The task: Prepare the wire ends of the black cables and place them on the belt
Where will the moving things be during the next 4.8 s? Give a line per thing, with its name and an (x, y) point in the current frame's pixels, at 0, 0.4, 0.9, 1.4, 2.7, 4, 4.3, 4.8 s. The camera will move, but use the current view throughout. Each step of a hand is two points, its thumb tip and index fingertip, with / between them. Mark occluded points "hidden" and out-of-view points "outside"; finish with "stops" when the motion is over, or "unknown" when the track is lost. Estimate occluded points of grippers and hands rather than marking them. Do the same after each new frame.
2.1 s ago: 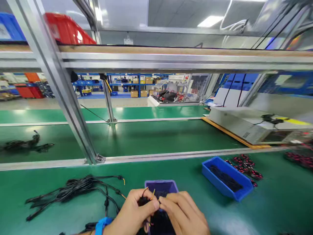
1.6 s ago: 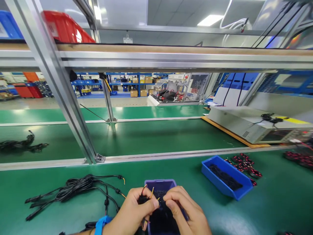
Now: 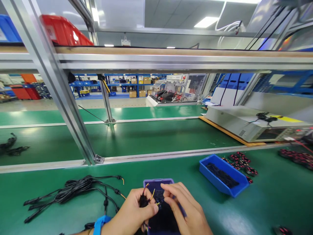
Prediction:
left hand: (163, 201)/(152, 204) (162, 202)/(151, 205) (164, 205)/(153, 208) (157, 209)/(154, 204) (156, 189)/(152, 196) (156, 189)/(150, 198) (153, 186)/(149, 194) (154, 189)/(149, 196)
right hand: (169, 194)/(160, 185) (169, 196)/(160, 189) (168, 194)/(162, 199) (162, 202)/(156, 202) (163, 194)/(159, 201) (163, 188)/(160, 194) (163, 196)/(159, 198) (157, 197)/(154, 204)

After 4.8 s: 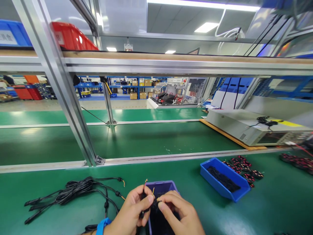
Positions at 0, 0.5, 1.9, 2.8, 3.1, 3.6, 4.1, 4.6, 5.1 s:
black cable bundle with colored wire ends: (145, 210) (146, 211) (149, 213) (149, 213) (148, 213) (148, 213) (149, 214) stops
left hand: (156, 191)/(151, 198) (159, 196)/(152, 203) (162, 203)/(155, 207) (164, 204)/(154, 209) (162, 206)/(153, 210) (162, 203)/(154, 208) (165, 205)/(157, 211) (167, 211)/(157, 214) (164, 207)/(156, 209)
right hand: (159, 200)/(155, 206) (167, 196)/(164, 195) (164, 197)/(162, 195) (174, 200)/(168, 202) (173, 199)/(169, 205) (176, 204)/(169, 213) (171, 196)/(167, 200) (169, 200)/(162, 206) (168, 209)/(155, 201)

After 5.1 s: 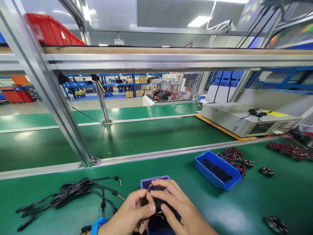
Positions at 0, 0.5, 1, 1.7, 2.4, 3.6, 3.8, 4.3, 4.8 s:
black cable bundle with colored wire ends: (146, 211) (147, 214) (146, 214) (147, 216) (147, 219) stops
left hand: (158, 203)/(151, 205) (156, 210)/(154, 201) (155, 208)/(152, 199) (149, 187)/(151, 201) (156, 198)/(153, 206) stops
right hand: (163, 204)/(150, 197) (159, 207)/(157, 213) (158, 208)/(152, 208) (162, 203)/(163, 204) (158, 201)/(156, 210) (166, 192)/(154, 188) (169, 194)/(157, 195) (167, 192)/(157, 197) (165, 195)/(155, 198)

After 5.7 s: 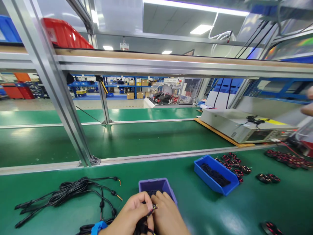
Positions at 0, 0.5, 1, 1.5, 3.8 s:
black cable bundle with colored wire ends: (144, 222) (143, 217) (146, 220) (147, 222) (131, 137)
left hand: (152, 196)/(149, 206) (150, 194)/(147, 203) (152, 198)/(149, 206) (154, 212)/(149, 214) (159, 135)/(156, 131)
right hand: (150, 200)/(151, 213) (161, 193)/(155, 199) (159, 194)/(153, 199) (156, 205)/(154, 209) unknown

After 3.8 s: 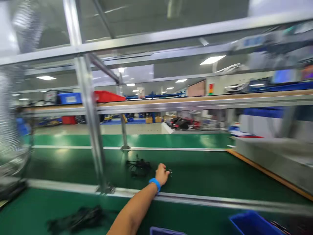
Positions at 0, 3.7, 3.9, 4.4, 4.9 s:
black cable bundle with colored wire ends: (142, 167) (86, 172) stops
black cable bundle with colored wire ends: (78, 219) outside outside outside outside
left hand: (172, 168)/(169, 163) outside outside unknown

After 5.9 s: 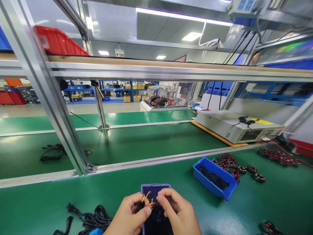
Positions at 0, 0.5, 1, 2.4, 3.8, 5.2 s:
left hand: (154, 203)/(147, 209) (153, 204)/(146, 211) (152, 204)/(147, 212) (151, 203)/(147, 213) (152, 205)/(148, 214) (149, 197)/(148, 208)
right hand: (157, 194)/(156, 198) (157, 199)/(156, 201) (156, 197)/(156, 200) (155, 198)/(156, 205) (157, 197)/(155, 197) (153, 212)/(150, 215)

